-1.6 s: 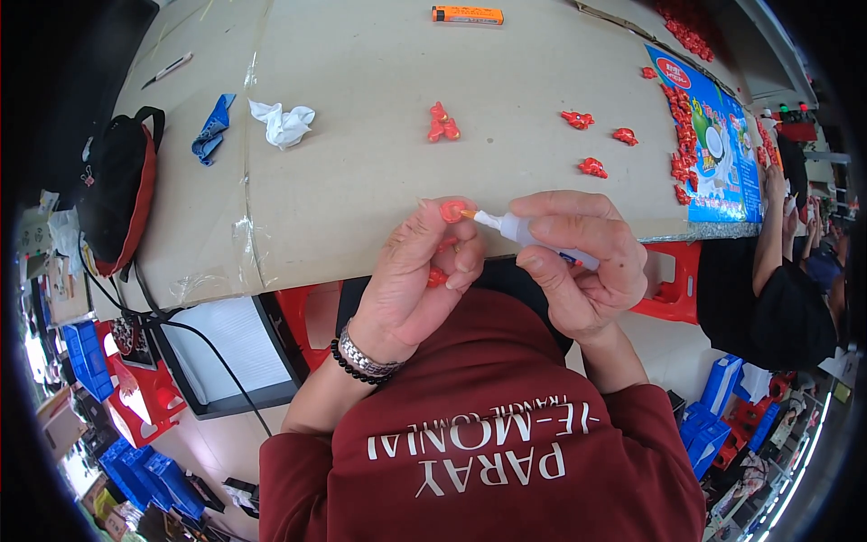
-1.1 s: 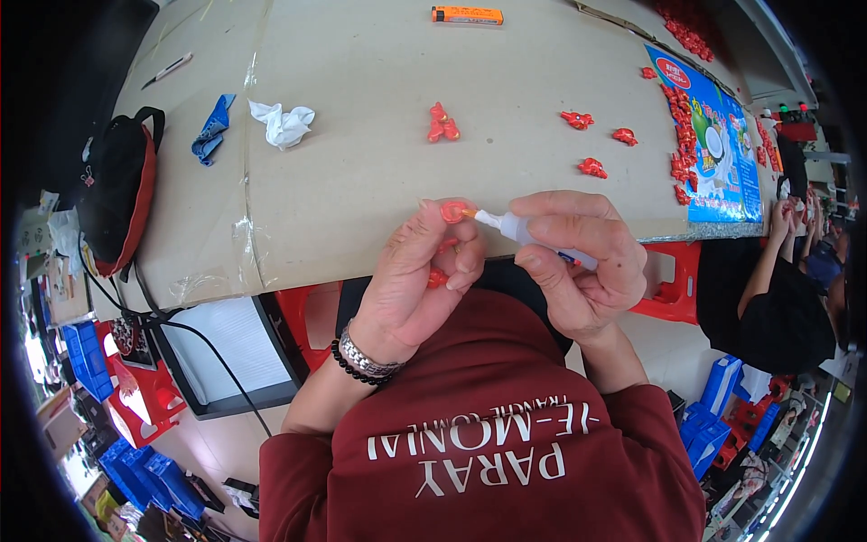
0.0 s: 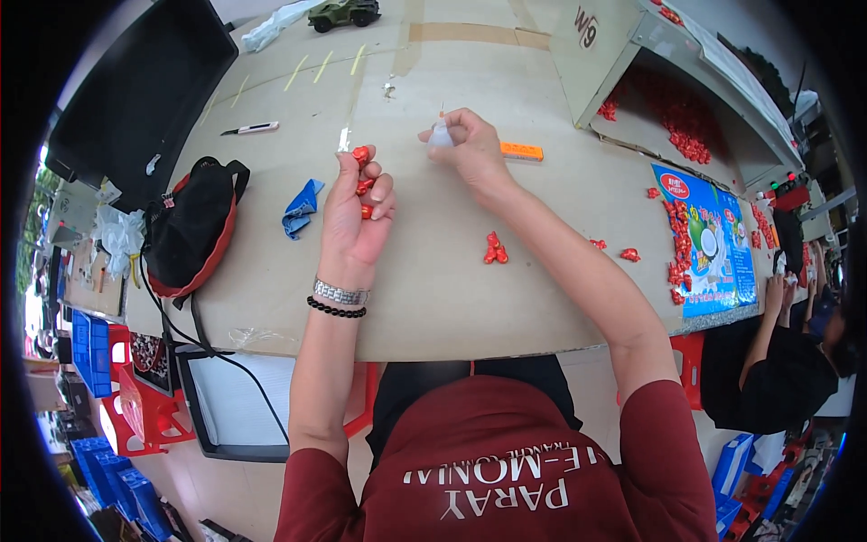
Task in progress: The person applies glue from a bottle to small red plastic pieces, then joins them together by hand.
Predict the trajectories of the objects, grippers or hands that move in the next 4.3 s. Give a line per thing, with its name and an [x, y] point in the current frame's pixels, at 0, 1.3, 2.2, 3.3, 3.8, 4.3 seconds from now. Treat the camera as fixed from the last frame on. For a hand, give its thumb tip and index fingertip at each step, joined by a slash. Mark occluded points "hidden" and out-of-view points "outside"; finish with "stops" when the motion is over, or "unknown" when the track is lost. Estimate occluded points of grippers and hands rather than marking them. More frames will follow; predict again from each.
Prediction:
orange lighter: [518, 152] [485, 125] [468, 114] [468, 113] [469, 115] [478, 123]
small red plastic piece: [360, 156] [344, 165] stops
left hand: [340, 154]/[373, 152] [322, 161]/[353, 159] stops
right hand: [431, 152]/[437, 128] [473, 134]/[498, 127] [457, 121]/[489, 127] [459, 119]/[489, 127] [460, 122]/[488, 128] [468, 134]/[495, 133]

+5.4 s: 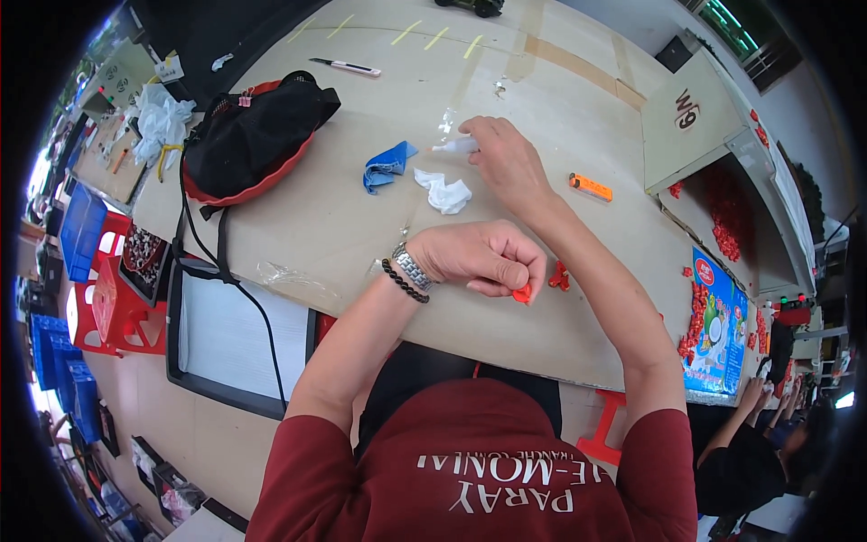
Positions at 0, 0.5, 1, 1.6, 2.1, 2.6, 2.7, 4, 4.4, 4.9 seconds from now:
white glue bottle with orange tip: [462, 145] [455, 141] [610, 205] [616, 347] [610, 350] [606, 350] [606, 349] [610, 349] [611, 353] [617, 354]
small red plastic piece: [522, 293] [523, 279] [567, 248] [538, 326] stops
left hand: [534, 280]/[527, 300] [530, 264]/[528, 285] [556, 226]/[564, 249] [525, 312]/[541, 328] [527, 319]/[546, 329] [526, 321]/[544, 329] [526, 321]/[544, 329] [528, 321]/[544, 328] stops
right hand: [478, 151]/[467, 129] [472, 150]/[465, 131] [604, 214]/[611, 191] [630, 343]/[632, 328] [605, 347]/[626, 337] [598, 347]/[620, 340] [598, 346]/[619, 339] [602, 346]/[621, 340] [604, 352]/[624, 345] [617, 361]/[632, 349]

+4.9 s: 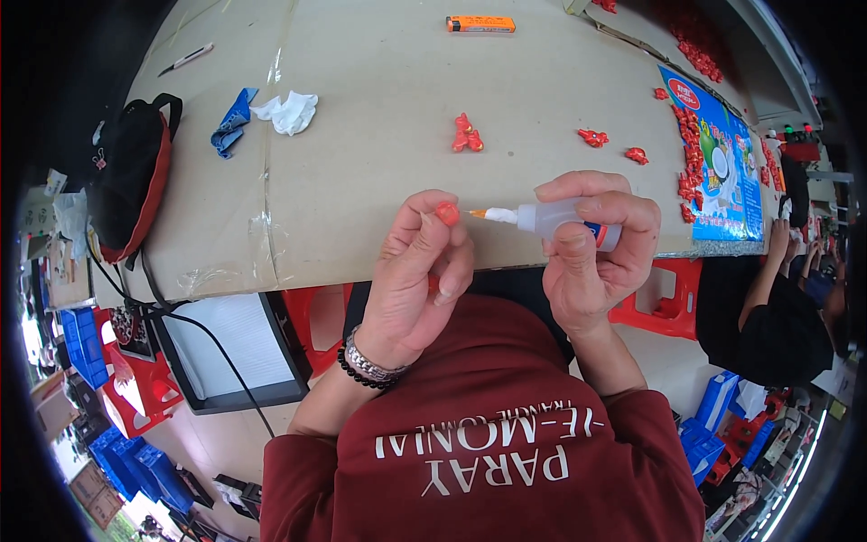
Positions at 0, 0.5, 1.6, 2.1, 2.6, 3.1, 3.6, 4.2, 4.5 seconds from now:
white glue bottle with orange tip: [558, 221] [551, 223] [544, 228] [542, 237] [540, 244] [549, 244] [539, 240] [533, 242] [547, 228]
left hand: [430, 213]/[451, 202] [434, 219]/[449, 202] [432, 223]/[430, 201] [432, 227]/[422, 200] [434, 229]/[420, 203] [430, 224]/[424, 203] [420, 217]/[441, 214] [424, 219]/[452, 214] [417, 217]/[445, 212]
right hand: [565, 232]/[591, 206] [551, 225]/[576, 208] [535, 236]/[573, 216] [526, 248]/[566, 225] [525, 259]/[567, 237] [537, 254]/[577, 231] [531, 252]/[568, 227] [515, 253]/[553, 229] [540, 236]/[573, 213]

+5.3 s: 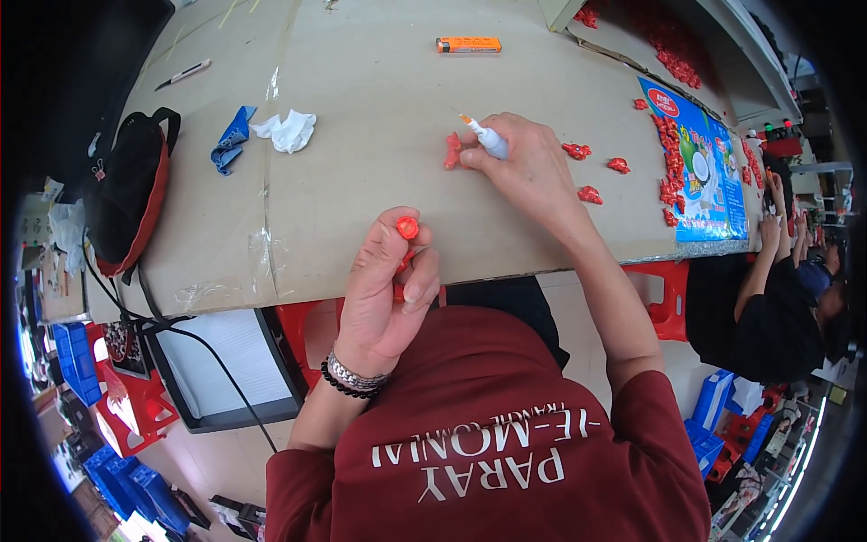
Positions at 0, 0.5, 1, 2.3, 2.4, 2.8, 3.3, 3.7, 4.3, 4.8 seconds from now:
white glue bottle with orange tip: [490, 141] [520, 160] [523, 190] [514, 193] [513, 198] [518, 194] [519, 243] [514, 253] [521, 245] [521, 248]
small red plastic piece: [408, 228] [429, 224] [442, 229] [428, 225] [430, 226] [431, 224] [447, 226] [448, 231] [454, 239] [457, 240]
small red plastic piece with gold marks: [465, 159] [468, 187] [467, 219] [484, 189] [486, 192] [484, 191] [459, 223] [456, 232] [461, 241] [465, 242]
left hand: [383, 228]/[412, 215] [412, 226]/[432, 214] [430, 231]/[439, 221] [411, 226]/[430, 223] [413, 226]/[432, 222] [412, 225]/[431, 222] [433, 225]/[446, 219] [440, 236]/[444, 231] [446, 242]/[450, 245] [449, 245]/[453, 249]
right hand: [476, 152]/[479, 141] [478, 177]/[481, 175] [475, 208]/[478, 201] [515, 186]/[510, 181] [517, 191]/[505, 186] [513, 194]/[500, 187] [476, 233]/[480, 219] [485, 244]/[482, 226] [481, 247]/[481, 237] [475, 250]/[479, 240]

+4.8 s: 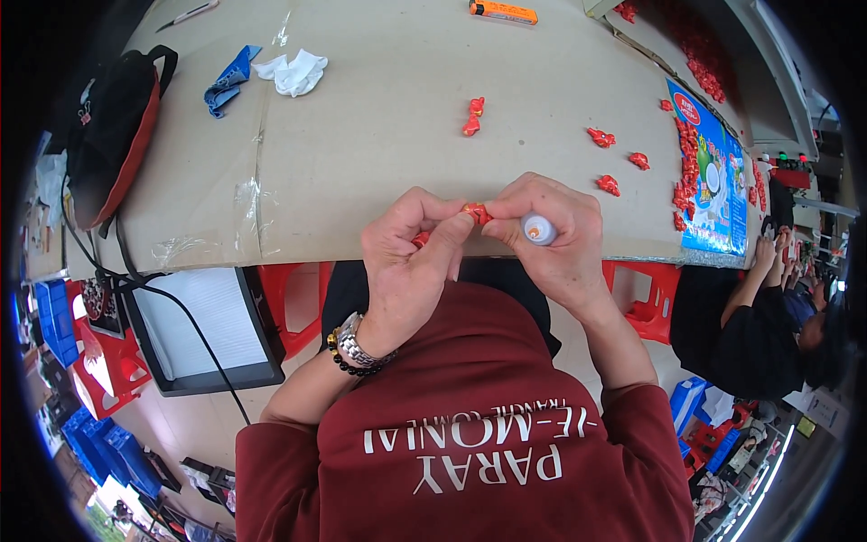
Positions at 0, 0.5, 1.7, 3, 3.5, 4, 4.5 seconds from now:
white glue bottle with orange tip: [538, 229] [540, 232] [550, 190] [561, 242] [558, 236] [556, 228] [564, 216]
small red plastic piece: [470, 211] [474, 211] [474, 201] [495, 231] [495, 227] [495, 222] [514, 209]
small red plastic piece with gold marks: [482, 214] [485, 214] [494, 200] [507, 231] [507, 227] [507, 222] [533, 208]
small red plastic piece: [421, 240] [422, 240] [422, 236] [429, 248] [428, 245] [427, 240] [433, 227]
left hand: [462, 215]/[464, 220] [462, 215]/[465, 220] [467, 212]/[463, 195] [476, 233]/[483, 225] [476, 230]/[485, 226] [474, 224]/[481, 219] [489, 221]/[488, 195]
right hand: [487, 225]/[495, 214] [496, 222]/[503, 212] [497, 203]/[499, 203] [496, 234]/[503, 224] [491, 232]/[500, 220] [489, 228]/[499, 213] [505, 217]/[518, 205]

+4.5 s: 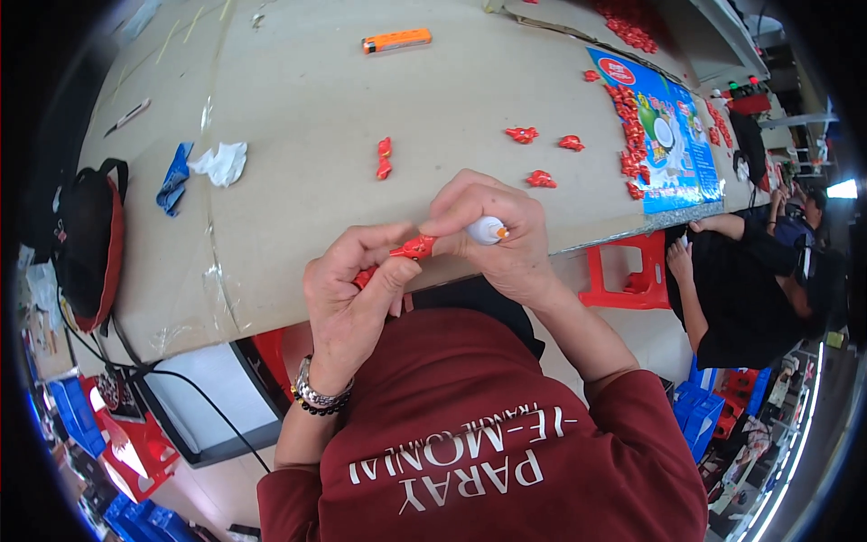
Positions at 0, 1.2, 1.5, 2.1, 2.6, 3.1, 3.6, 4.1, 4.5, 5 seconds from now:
white glue bottle with orange tip: [488, 230] [530, 214] [478, 225] [456, 236] stops
small red plastic piece: [408, 251] [519, 177] [545, 161] stops
small red plastic piece with gold marks: [424, 245] [530, 180] [555, 166] stops
small red plastic piece: [364, 276] [389, 240] [361, 238] [366, 238] stops
small red plastic piece: hidden [377, 295] [362, 293] stops
left hand: [414, 257]/[409, 232] [366, 236]/[399, 217] [341, 237]/[368, 233] [345, 235]/[368, 230] [346, 239]/[372, 234] [348, 239]/[372, 231] [352, 242]/[369, 229] [358, 250]/[359, 229] [357, 251]/[359, 228] [340, 243]/[353, 229]
right hand: [432, 247]/[436, 235] [510, 213]/[517, 178] [478, 241]/[486, 201] [479, 242]/[470, 223] [473, 252]/[465, 230] [474, 256]/[462, 229] [475, 255]/[465, 225] stops

